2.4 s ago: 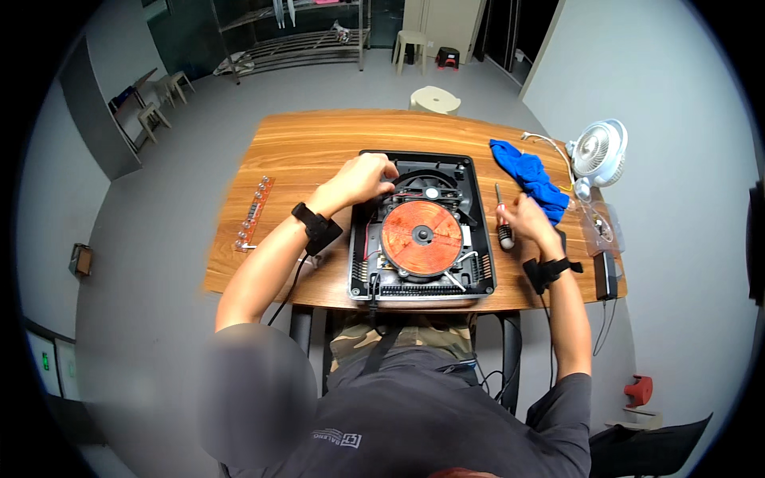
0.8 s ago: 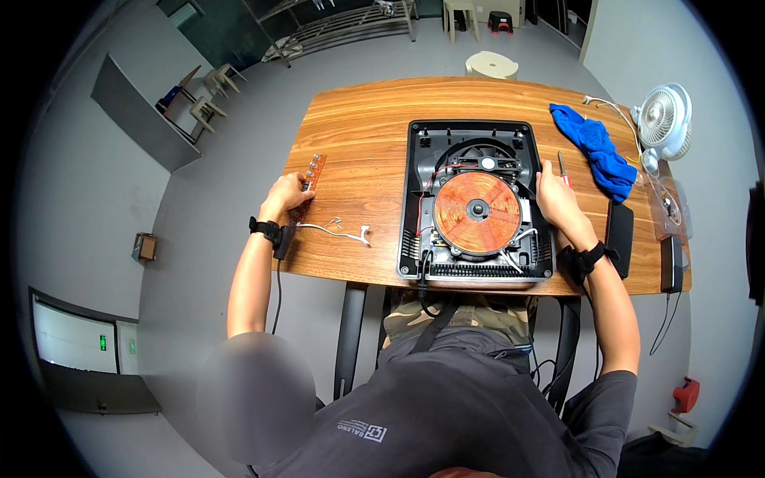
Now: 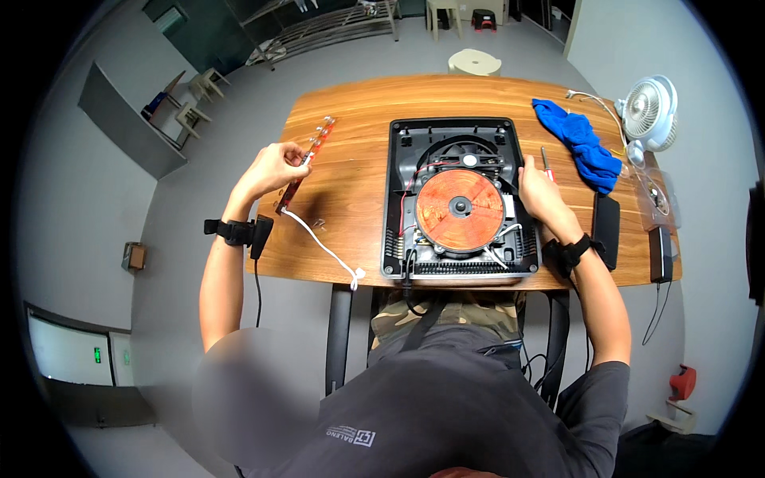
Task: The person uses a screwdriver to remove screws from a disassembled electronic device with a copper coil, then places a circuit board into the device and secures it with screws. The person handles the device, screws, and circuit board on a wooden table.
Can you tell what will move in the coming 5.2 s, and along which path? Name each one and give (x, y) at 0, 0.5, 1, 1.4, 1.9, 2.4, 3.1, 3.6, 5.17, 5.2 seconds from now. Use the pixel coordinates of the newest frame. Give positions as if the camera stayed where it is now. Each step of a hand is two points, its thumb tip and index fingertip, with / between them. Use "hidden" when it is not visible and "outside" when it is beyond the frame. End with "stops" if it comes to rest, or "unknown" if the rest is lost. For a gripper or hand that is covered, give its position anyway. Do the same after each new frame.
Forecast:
long orange circuit board with white cable: (306, 161) (468, 120) (470, 125) (467, 126) (465, 128) (455, 128) (446, 128) (441, 127) (458, 128) (458, 128)
left hand: (307, 168)/(299, 162) (444, 135)/(448, 116) (445, 136)/(455, 120) (443, 137)/(453, 121) (445, 140)/(450, 124) (414, 132)/(415, 117) (405, 145)/(406, 128) (408, 143)/(406, 127) (353, 159)/(357, 155) (352, 158)/(357, 155)
right hand: (520, 169)/(527, 166) (519, 176)/(525, 166) (515, 172)/(522, 173) (515, 172)/(523, 172) (515, 172)/(522, 174) (519, 174)/(526, 171) (513, 140)/(512, 125) (504, 150)/(494, 136) (511, 157)/(498, 133) (513, 157)/(499, 133)

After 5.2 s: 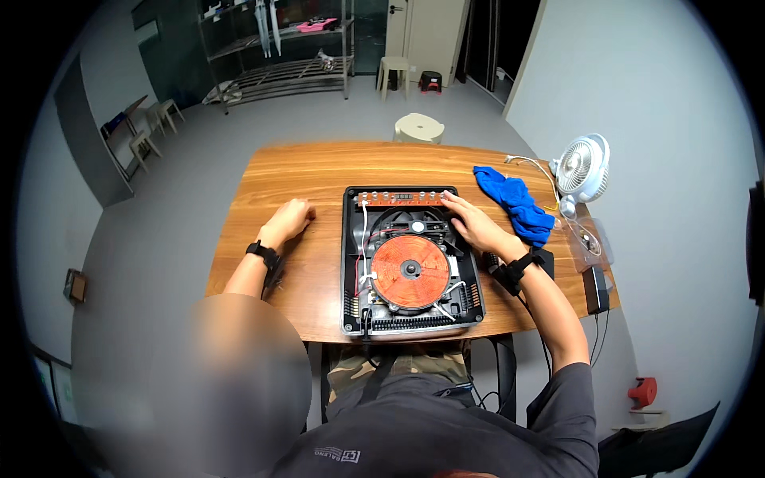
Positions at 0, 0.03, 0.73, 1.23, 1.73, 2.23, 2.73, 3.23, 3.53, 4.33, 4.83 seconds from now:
red-handled screwdriver: (490, 262) (490, 262) (490, 238) (500, 220) (467, 224) (467, 227) (470, 228) (472, 226) (477, 227) (483, 228) (483, 229)
small metal screw: hidden hidden hidden hidden (403, 195) (410, 205) (417, 207) (422, 206) (429, 210) stops
left hand: (308, 219)/(313, 216) (307, 218)/(312, 216) (300, 218)/(305, 215) (313, 200)/(313, 198) (397, 196)/(399, 195) (405, 204)/(407, 204) (411, 208)/(413, 207) (416, 209)/(418, 207) (422, 209)/(424, 207) (430, 213)/(431, 212) (433, 221)/(440, 205)
right hand: (456, 222)/(445, 201) (457, 222)/(446, 201) (481, 252)/(497, 242) (495, 236)/(504, 232) (469, 237)/(472, 222) (467, 239)/(470, 225) (471, 241)/(473, 228) (474, 241)/(476, 227) (481, 242)/(483, 228) (489, 241)/(490, 228) (489, 243)/(488, 232)

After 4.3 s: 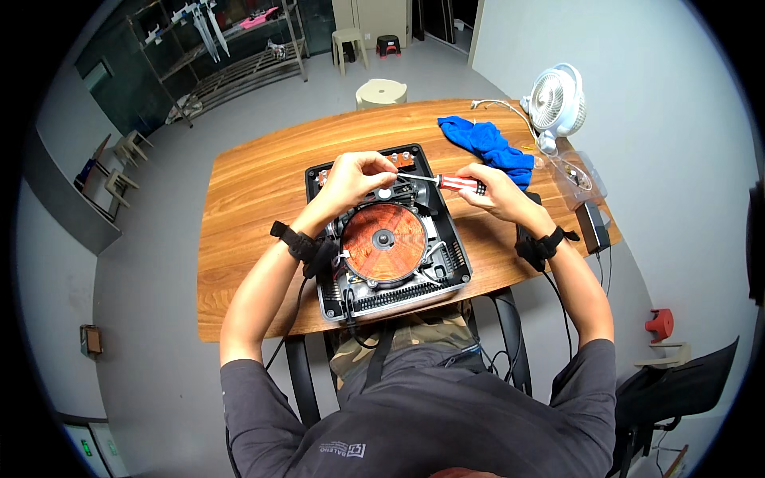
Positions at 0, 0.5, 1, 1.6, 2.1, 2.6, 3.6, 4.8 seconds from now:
red-handled screwdriver: (445, 182) (445, 183) (460, 139) (432, 136) (429, 139) (424, 139) (415, 135) (419, 134)
small metal screw: (397, 174) (391, 174) (413, 147) (411, 157) (410, 159) hidden hidden hidden
left hand: (391, 177)/(392, 175) (395, 185)/(400, 166) (380, 170)/(385, 161) (383, 169)/(387, 167) stops
right hand: (462, 194)/(460, 180) (461, 195)/(459, 184) (476, 144)/(480, 129) (442, 136)/(441, 119) (438, 138)/(438, 121) (427, 128)/(427, 109) (401, 107)/(420, 101) (407, 107)/(428, 99)

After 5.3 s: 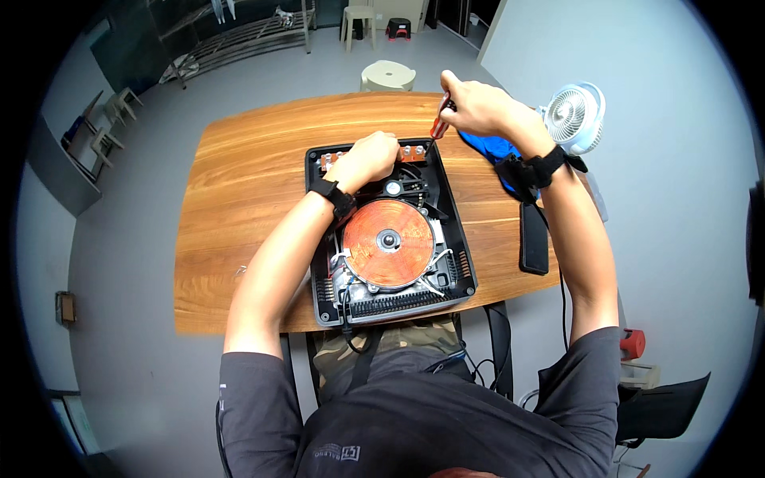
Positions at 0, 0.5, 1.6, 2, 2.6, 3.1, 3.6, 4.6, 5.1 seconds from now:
left hand: (386, 158)/(394, 157) (386, 159)/(393, 159) (386, 158)/(392, 160) (386, 159)/(393, 160) (388, 158)/(396, 159) (389, 159)/(395, 159) (389, 161)/(396, 160) (253, 243)/(255, 238) (275, 201)/(277, 196)
right hand: (441, 102)/(452, 88) (430, 103)/(454, 96) (435, 106)/(450, 103) (440, 106)/(460, 104) (433, 103)/(455, 96) (438, 104)/(459, 101) (437, 112)/(459, 119) (437, 106)/(456, 106) (434, 115)/(449, 118)

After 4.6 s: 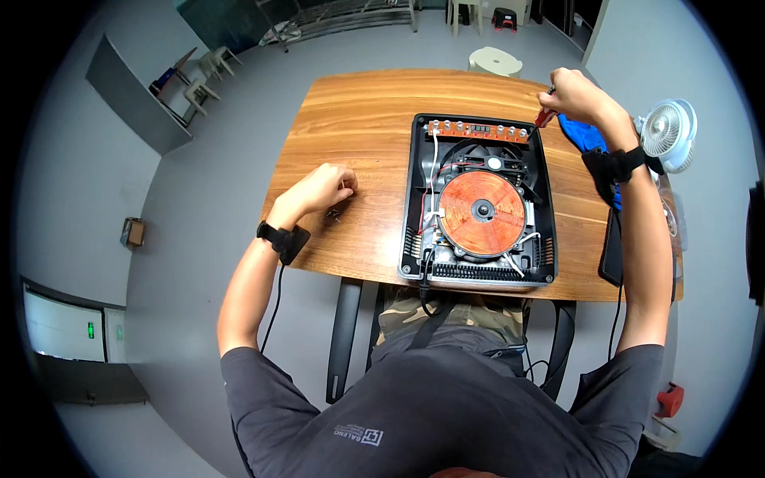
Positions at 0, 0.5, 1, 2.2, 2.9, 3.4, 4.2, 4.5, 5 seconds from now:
red-handled screwdriver: (544, 117) (540, 123) (538, 124) (519, 104) (522, 104) (523, 106) (548, 106) (561, 105) (551, 104)
small metal screw: hidden hidden hidden (459, 116) (466, 115) (466, 116) (503, 117) (540, 118) (539, 126)
left hand: (350, 191)/(352, 187) (377, 158)/(379, 154) (382, 144)/(387, 142) (455, 112)/(459, 109) (461, 112)/(464, 109) (462, 114)/(467, 110) (467, 137)/(473, 118) (487, 148)/(494, 138) (476, 142)/(488, 140)
right hand: (543, 92)/(561, 96) (540, 100)/(553, 106) (540, 107)/(549, 119) (539, 84)/(541, 99) (544, 86)/(543, 98) (547, 86)/(546, 101) (568, 90)/(571, 104) (564, 87)/(575, 88) (546, 86)/(560, 90)

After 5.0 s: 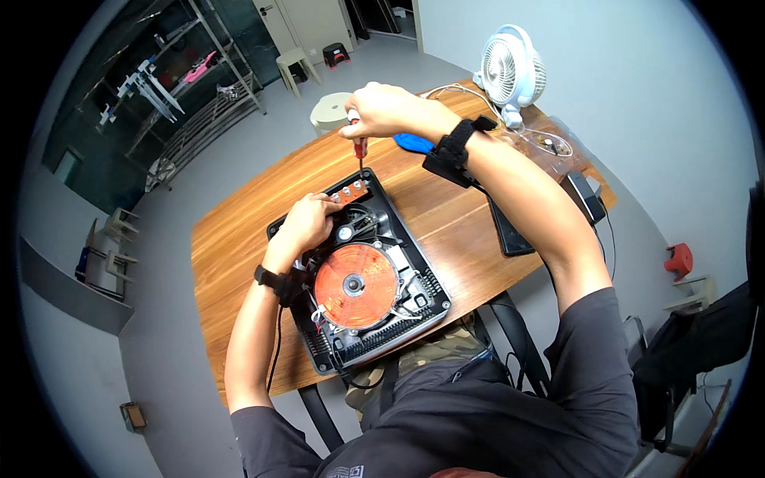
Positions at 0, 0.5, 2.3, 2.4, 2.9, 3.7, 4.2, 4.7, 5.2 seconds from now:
red-handled screwdriver: (360, 146) (355, 150) (347, 151) (346, 151) (345, 155) (351, 153) stops
right hand: (343, 135)/(363, 124) (341, 137)/(354, 127) (334, 135)/(341, 140) (333, 134)/(339, 139) (316, 132)/(318, 126) (321, 136)/(339, 129) (330, 142)/(342, 141) (316, 142)/(330, 120) (336, 132)/(336, 131)

